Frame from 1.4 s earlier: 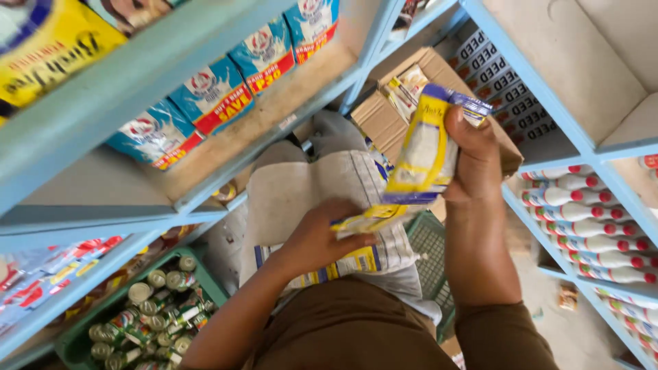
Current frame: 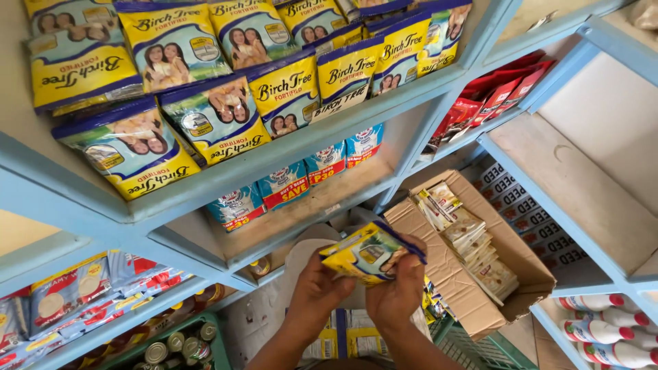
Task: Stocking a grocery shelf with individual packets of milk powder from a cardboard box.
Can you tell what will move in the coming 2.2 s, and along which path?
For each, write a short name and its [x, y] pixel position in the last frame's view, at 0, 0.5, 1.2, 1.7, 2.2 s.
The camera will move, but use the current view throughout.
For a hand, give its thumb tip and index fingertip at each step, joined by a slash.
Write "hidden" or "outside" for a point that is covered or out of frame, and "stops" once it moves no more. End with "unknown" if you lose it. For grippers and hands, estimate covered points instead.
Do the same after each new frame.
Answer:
folded strip of yellow Birch Tree milk powder packets: [371, 253] [356, 177] outside [319, 25] [322, 32]
left hand: [349, 284]/[339, 244] [328, 184]/[303, 118] outside [315, 9]/outside [304, 7]/outside
right hand: [417, 259]/[402, 236] [384, 197]/[404, 158] [352, 90]/outside [366, 83]/[351, 8] [362, 85]/[357, 29]

